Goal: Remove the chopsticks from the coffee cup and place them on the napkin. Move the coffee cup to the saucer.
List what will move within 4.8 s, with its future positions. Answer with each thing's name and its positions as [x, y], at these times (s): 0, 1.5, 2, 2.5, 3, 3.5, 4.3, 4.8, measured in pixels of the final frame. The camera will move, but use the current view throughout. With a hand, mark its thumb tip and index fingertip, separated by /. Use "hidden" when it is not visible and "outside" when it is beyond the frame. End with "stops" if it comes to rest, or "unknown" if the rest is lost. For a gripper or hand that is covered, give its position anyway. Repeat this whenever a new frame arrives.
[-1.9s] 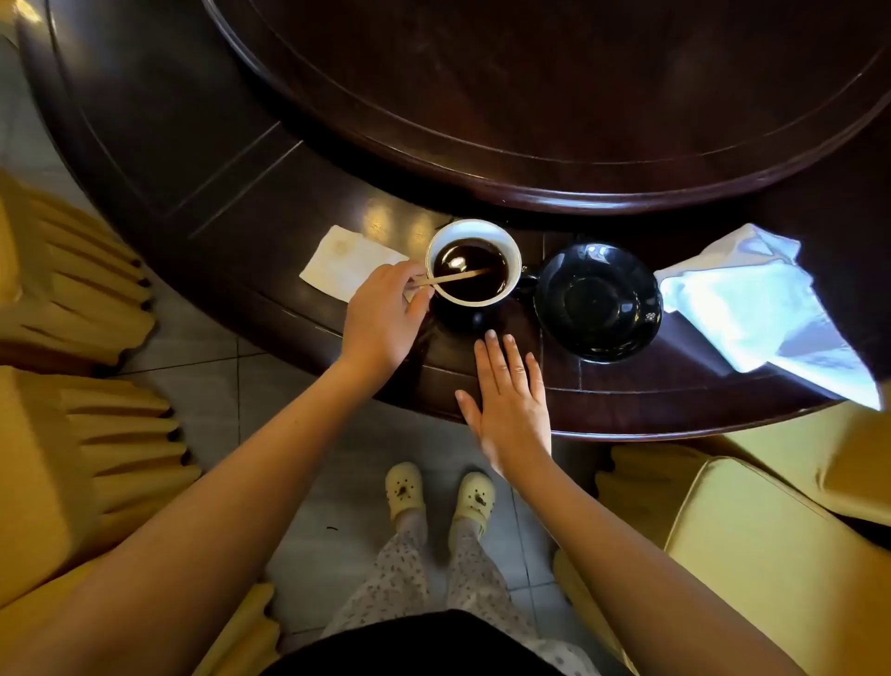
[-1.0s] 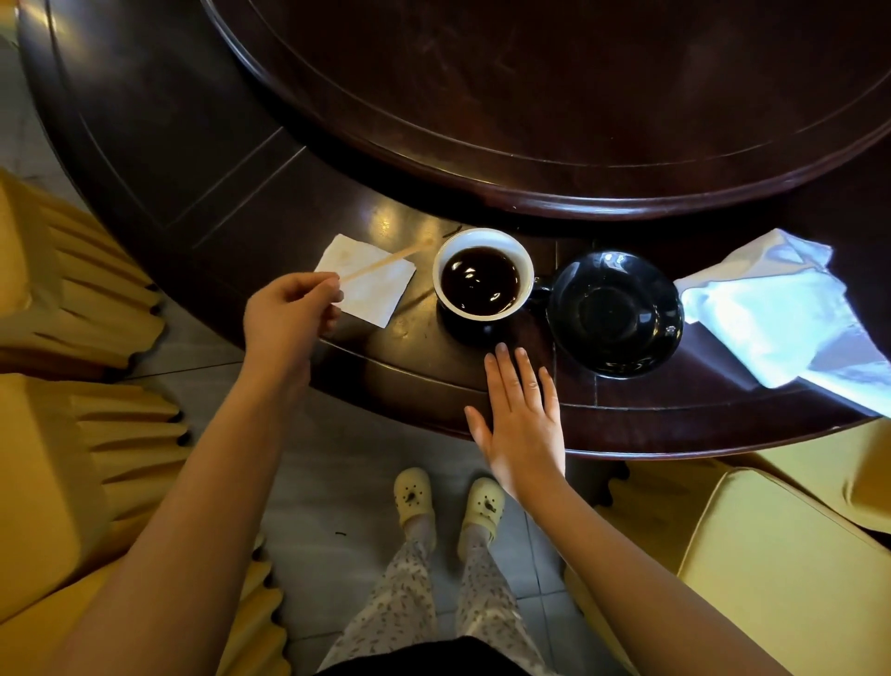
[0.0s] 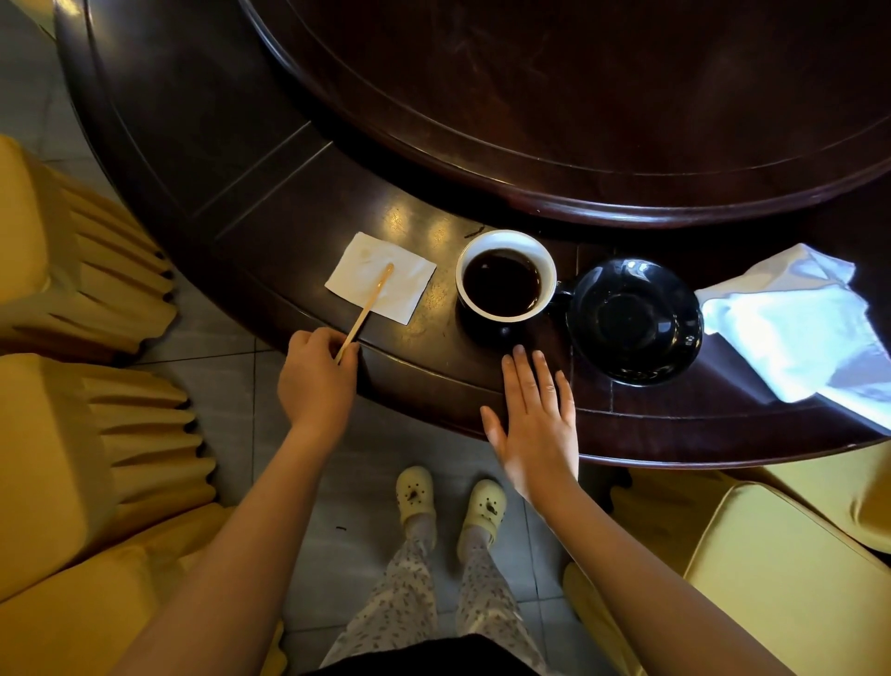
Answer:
wooden stir stick: [365, 312] [404, 324] stops
black coffee cup with white interior: [505, 284] [505, 281] [534, 260] [645, 285] [655, 308] [651, 312] stops
left hand: [349, 340]/[342, 338] [468, 368]/[443, 326] [467, 367]/[443, 325] [469, 367]/[442, 320] [471, 366]/[441, 320] [471, 367]/[442, 319] [471, 368]/[444, 323] [553, 401]/[532, 365]
right hand: [487, 403]/[516, 359] [552, 297]/[566, 305] [586, 272]/[587, 271] [696, 296]/[700, 302] [713, 323]/[699, 322] [705, 326]/[689, 323] [709, 325]/[701, 304] [784, 343]/[833, 309]

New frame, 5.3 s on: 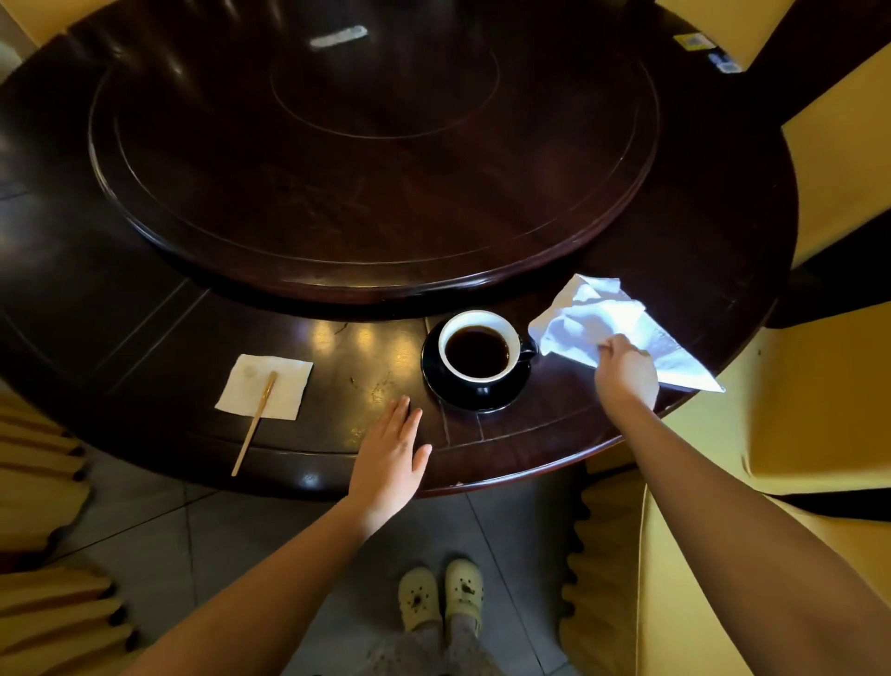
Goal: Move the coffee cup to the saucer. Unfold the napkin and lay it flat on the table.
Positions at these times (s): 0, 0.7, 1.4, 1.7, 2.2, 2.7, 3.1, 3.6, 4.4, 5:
white cloth napkin: [607, 328] [658, 278] [683, 285] [701, 349] [708, 361] [645, 362] [664, 311] [703, 284] [600, 160] outside
left hand: [425, 446]/[414, 419] [637, 229]/[621, 223] [732, 211]/[752, 180] [719, 202]/[714, 182] [842, 340]/[804, 234] [696, 221]/[677, 256] [732, 206]/[716, 203] [866, 109]/outside outside outside
right hand: [610, 342]/[610, 345] [742, 183]/[724, 167] [776, 268]/[764, 290] [820, 256]/[848, 293] [857, 214]/[797, 212] [868, 199]/[812, 236] [853, 233]/[848, 273] [810, 169]/[838, 190] outside/[813, 5] outside

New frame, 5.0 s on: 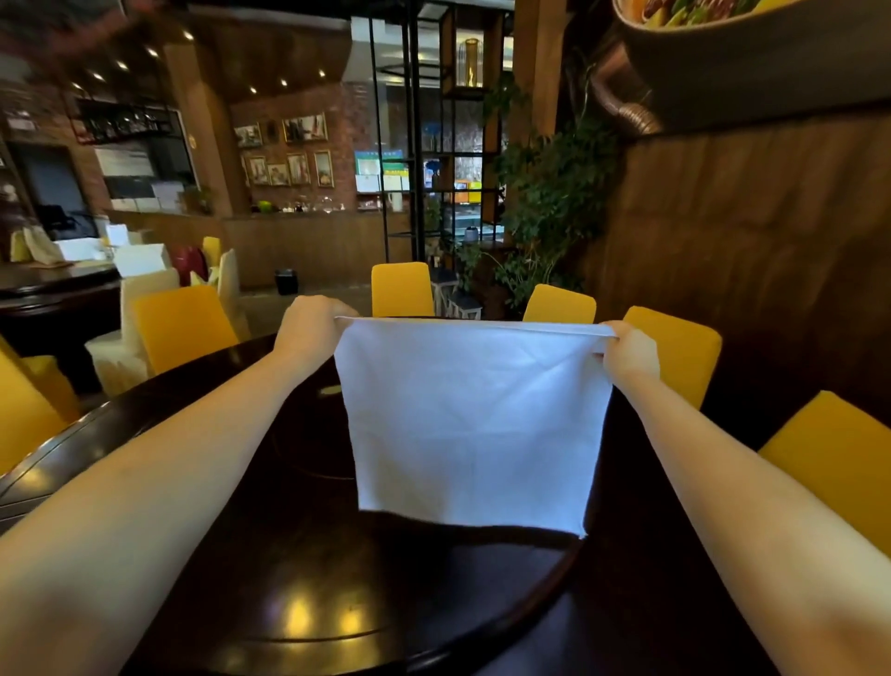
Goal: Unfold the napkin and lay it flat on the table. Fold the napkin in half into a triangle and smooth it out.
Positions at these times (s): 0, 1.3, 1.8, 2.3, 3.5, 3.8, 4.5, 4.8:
white cloth napkin: [471, 421] outside outside outside outside stops
left hand: [350, 313]/[360, 319] outside outside outside [474, 585]/[451, 555] [456, 581]/[427, 554] [447, 582]/[417, 554] [411, 587]/[399, 560]
right hand: [613, 340]/[602, 336] outside outside outside [516, 581]/[508, 547] [560, 535]/[563, 508] [601, 522]/[603, 519] [562, 549]/[560, 556]

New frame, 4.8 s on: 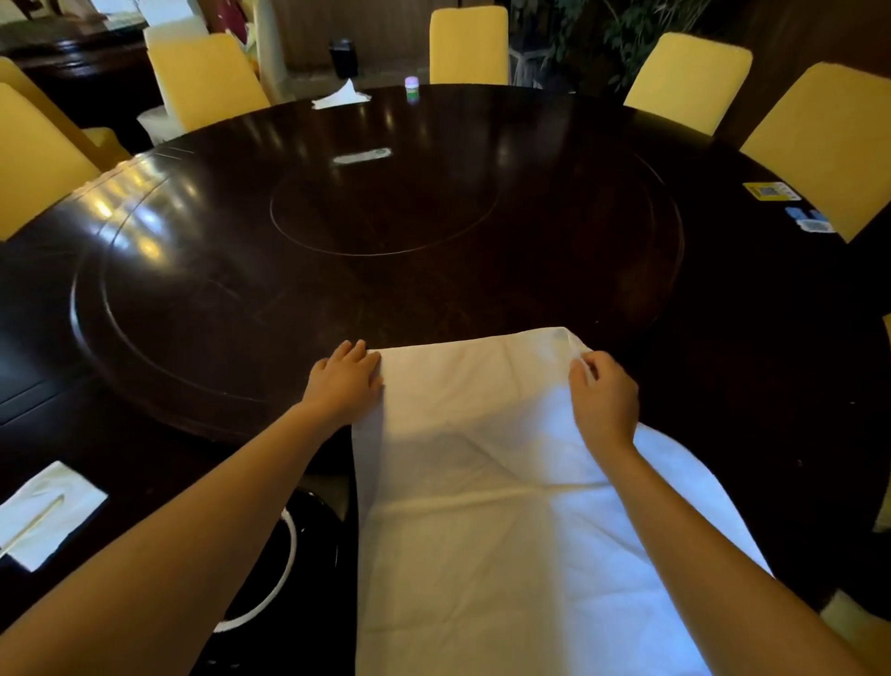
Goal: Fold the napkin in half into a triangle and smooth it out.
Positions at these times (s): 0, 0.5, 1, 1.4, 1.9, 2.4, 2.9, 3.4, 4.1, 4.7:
white cloth napkin: [522, 495] [531, 559] [471, 572] [456, 601] [447, 610] [438, 599] [449, 602] [480, 601] [461, 610] [449, 607]
left hand: [383, 371]/[377, 343] [357, 394]/[362, 362] [351, 391]/[359, 361] [354, 398]/[357, 360] [354, 397]/[352, 356] [354, 396]/[354, 357] [358, 368]/[357, 359] [381, 374]/[373, 348] outside outside
right hand: [582, 361]/[577, 369] [475, 504]/[473, 507] [410, 674]/[403, 671] outside outside outside outside outside outside outside

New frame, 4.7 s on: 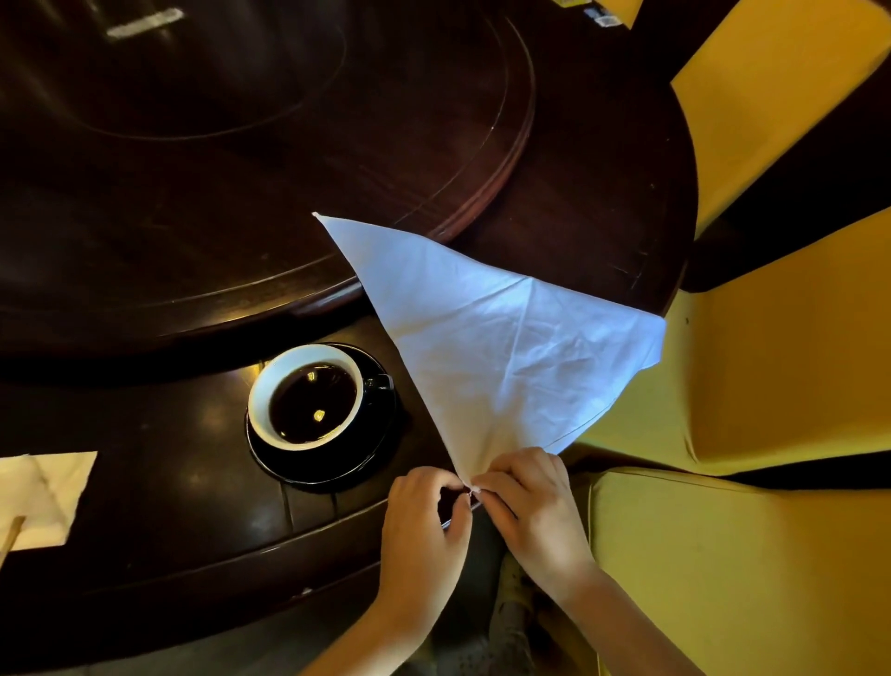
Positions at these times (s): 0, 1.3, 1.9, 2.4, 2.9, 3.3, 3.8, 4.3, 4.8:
white cloth napkin: [494, 342] [482, 360] [505, 357] [522, 331] [556, 293] [568, 280] [551, 301] stops
left hand: [471, 496]/[473, 490] [432, 464]/[440, 465] [424, 469]/[432, 471] [483, 467]/[483, 466] [607, 401]/[607, 407] [585, 337]/[592, 382] [517, 263]/[490, 238] [510, 263]/[473, 233] [504, 265]/[481, 238]
right hand: [481, 482]/[478, 481] [625, 383]/[625, 373] [705, 394]/[699, 405] [726, 300]/[726, 299] [693, 148]/[685, 151] [620, 184]/[626, 162] [542, 253]/[527, 232] [619, 192]/[633, 167] [534, 243]/[512, 230]

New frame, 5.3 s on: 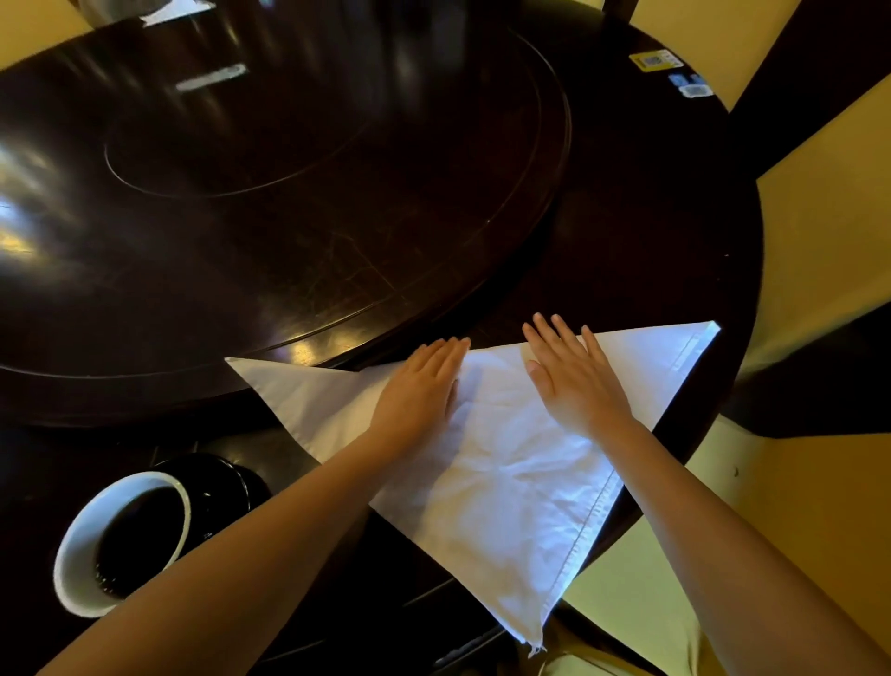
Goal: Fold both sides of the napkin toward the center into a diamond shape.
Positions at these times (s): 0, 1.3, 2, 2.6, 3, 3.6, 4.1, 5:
white cloth napkin: [501, 453] [518, 453] [529, 449] [529, 447] [529, 449] [531, 452] [532, 448] [539, 452]
left hand: [461, 374]/[462, 338] [416, 392]/[425, 389] [526, 500]/[502, 465] [532, 539]/[507, 480] [588, 618]/[550, 532] [463, 467]/[428, 409] [464, 466]/[429, 404] [497, 392]/[486, 347]
right hand: [532, 358]/[531, 321] [479, 341]/[480, 344] [478, 343]/[480, 345] [480, 338]/[480, 341] [482, 338]/[481, 338] [450, 398]/[451, 350] [490, 332]/[506, 295] [652, 329]/[670, 300]

